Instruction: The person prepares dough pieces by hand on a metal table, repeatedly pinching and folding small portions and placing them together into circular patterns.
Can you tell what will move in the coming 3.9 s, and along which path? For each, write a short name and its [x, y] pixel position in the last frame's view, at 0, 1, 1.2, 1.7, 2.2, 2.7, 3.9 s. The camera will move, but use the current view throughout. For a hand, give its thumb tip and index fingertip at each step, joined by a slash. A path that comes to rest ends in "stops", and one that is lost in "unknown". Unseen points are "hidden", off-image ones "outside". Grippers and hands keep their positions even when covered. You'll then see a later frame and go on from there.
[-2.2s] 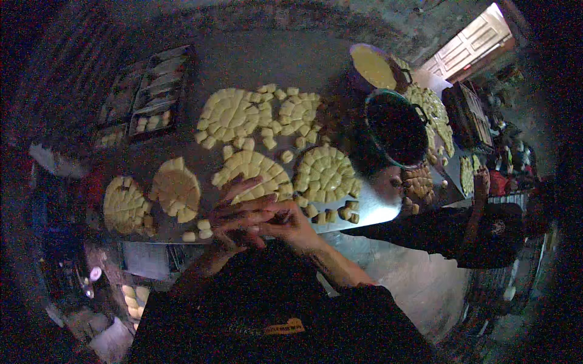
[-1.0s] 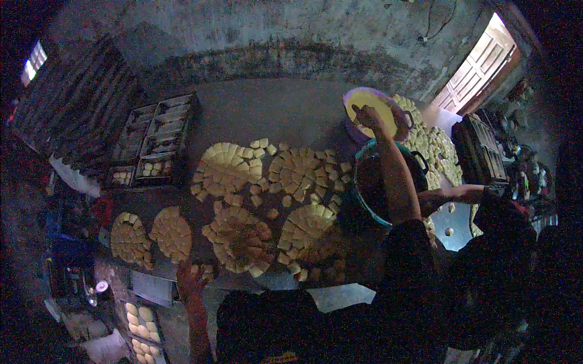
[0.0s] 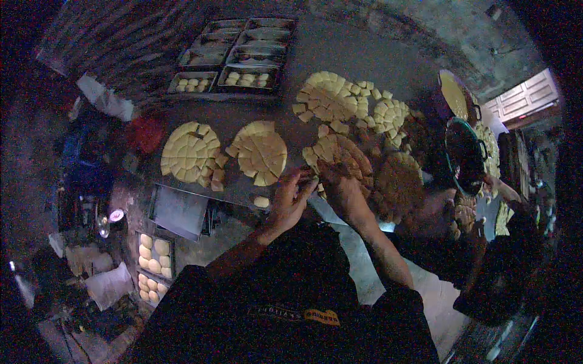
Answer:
small oval dough roll: [261, 201] [261, 201] [261, 201] [261, 201] [259, 200] [258, 199] [249, 54]
small oval dough roll: [281, 193] [281, 193] [281, 193] [281, 193] [273, 194] [266, 195] hidden
small oval dough roll: [279, 203] [279, 203] [279, 203] [279, 203] [272, 203] [266, 203] hidden
small oval dough roll: [310, 181] [342, 191] [349, 192] [318, 208] [266, 198] [286, 196] hidden
left hand: [309, 184]/[307, 173] [337, 187]/[337, 183] [340, 192]/[343, 188] [317, 217]/[317, 205] [248, 210]/[241, 192] [267, 208]/[266, 187] [202, 229]/[190, 220]
right hand: [326, 181]/[319, 165] [357, 193]/[353, 179] [359, 197]/[355, 186] [326, 219]/[320, 202] [272, 196]/[264, 181] [287, 204]/[280, 183] [258, 58]/[255, 51]

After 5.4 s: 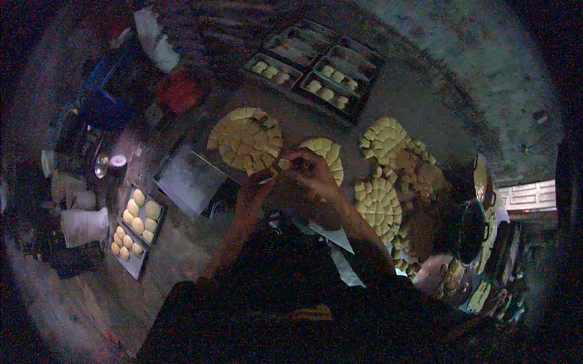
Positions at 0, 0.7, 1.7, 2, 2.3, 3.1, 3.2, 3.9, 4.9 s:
pale dough piece: [283, 165] [394, 253] [372, 236] [385, 238] [393, 238] [345, 228] [347, 229] [370, 231] [345, 217]
left hand: [270, 185]/[270, 174] [399, 268]/[410, 256] [391, 238]/[376, 197] [398, 239]/[398, 215] [399, 235]/[401, 229] [349, 227]/[350, 218] [349, 226]/[350, 218] [365, 223]/[366, 221] [320, 203]/[322, 198]
right hand: [289, 176]/[287, 158] [391, 254]/[394, 246] [453, 232]/[456, 219] [459, 230]/[461, 220] [442, 227]/[432, 220] [353, 243]/[355, 229] [354, 242]/[358, 229] [376, 238]/[377, 229] [348, 227]/[348, 212]

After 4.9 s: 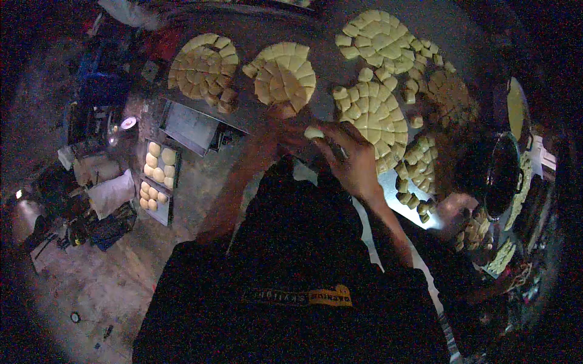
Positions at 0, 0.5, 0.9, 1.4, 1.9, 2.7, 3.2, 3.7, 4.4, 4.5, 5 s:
pale dough piece: hidden hidden [423, 134] [401, 152] [428, 216] [306, 141] [338, 146] [369, 141] [331, 140] [344, 146] [373, 162]
left hand: [281, 118]/[292, 112] [248, 119]/[261, 112] [315, 135]/[324, 122] [384, 145]/[390, 132] [406, 231]/[428, 211] [300, 129]/[293, 108] [329, 144]/[337, 119] [349, 132]/[360, 122] [327, 140]/[334, 130] [337, 151]/[345, 138] [364, 149]/[370, 145]
right hand: [321, 146]/[317, 127] [409, 116]/[413, 108] [413, 128]/[424, 117] [394, 159]/[408, 142] [413, 211]/[412, 211] [501, 90]/[497, 89] [503, 98]/[503, 96] [394, 134]/[384, 123] [340, 165]/[345, 154] [350, 163]/[358, 154] [377, 166]/[380, 150]

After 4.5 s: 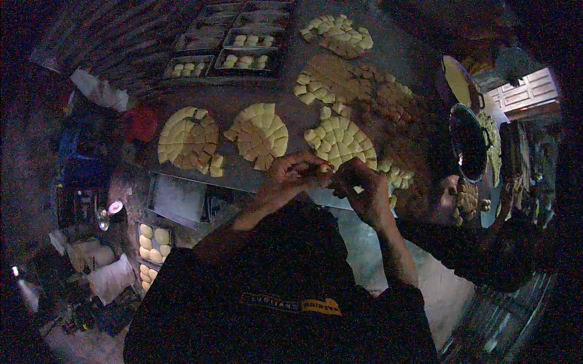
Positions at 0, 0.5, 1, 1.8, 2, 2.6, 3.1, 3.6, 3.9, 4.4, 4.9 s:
pale dough piece: [325, 169] [352, 175] [339, 181] [291, 163] [291, 169] [289, 178] stops
pale dough piece: hidden hidden hidden hidden [271, 107] [274, 106] [281, 103] [368, 132] [408, 156] [425, 209] [383, 186]
left hand: [321, 178]/[324, 166] [342, 170]/[345, 166] [348, 194]/[340, 178] [246, 175]/[248, 163] [233, 186]/[233, 174] [252, 147]/[247, 133] [285, 134]/[275, 112] [353, 139]/[354, 130] [394, 159]/[394, 146] [418, 227]/[426, 194] [398, 192]/[367, 133]
right hand: [334, 184]/[338, 174] [357, 180]/[354, 166] [350, 185]/[350, 180] [299, 166]/[288, 153] [297, 179]/[285, 160] [284, 116]/[279, 103] [291, 98]/[289, 88] [362, 140]/[369, 119] [398, 167]/[408, 153] [425, 206]/[420, 207] [446, 145]/[447, 142]

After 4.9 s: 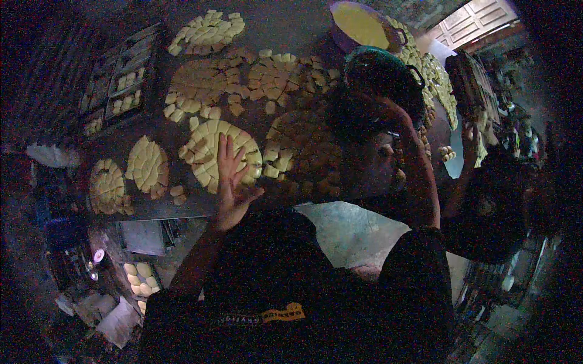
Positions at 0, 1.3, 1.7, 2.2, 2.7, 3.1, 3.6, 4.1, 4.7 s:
pale dough piece: [233, 191] [186, 187] [180, 209] [195, 191] [203, 203] [196, 221] [199, 195] stops
left hand: [266, 188]/[219, 134] [194, 196]/[187, 179] [188, 202]/[191, 190] [195, 186]/[198, 181] [214, 208]/[207, 192] [194, 212]/[198, 207] [193, 200]/[186, 174] [174, 200]/[166, 181] [168, 152]/[152, 139]
right hand: [368, 100]/[370, 97] [209, 189]/[194, 172] [200, 219]/[189, 209] [215, 196]/[197, 179] [212, 208]/[204, 200] [209, 233]/[196, 226] [205, 205]/[194, 187] [182, 175]/[180, 164] [162, 134]/[160, 128]

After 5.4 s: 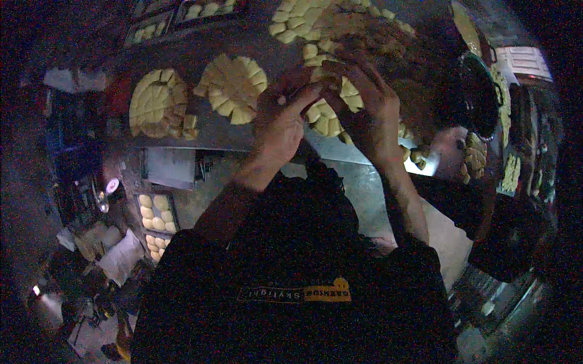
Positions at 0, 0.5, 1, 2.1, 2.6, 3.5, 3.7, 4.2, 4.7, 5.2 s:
pale dough piece: [321, 77] [404, 150] [366, 135] [369, 132] [296, 108] [357, 123] [359, 131] [291, 154] [294, 134] [293, 125]
left hand: [314, 89]/[314, 68] [409, 164]/[422, 148] [381, 84]/[360, 66] [351, 129]/[361, 111] [299, 115]/[291, 100] [347, 113]/[349, 112] [354, 134]/[350, 122] [288, 145]/[292, 138] [221, 137]/[222, 121] [189, 144]/[180, 134]
right hand: [331, 94]/[334, 61] [397, 152]/[406, 136] [461, 105]/[455, 96] [413, 107]/[412, 82] [323, 117]/[310, 94] [365, 129]/[360, 113] [367, 143]/[365, 130] [313, 170]/[296, 158] [294, 132]/[287, 113] [232, 127]/[218, 119]

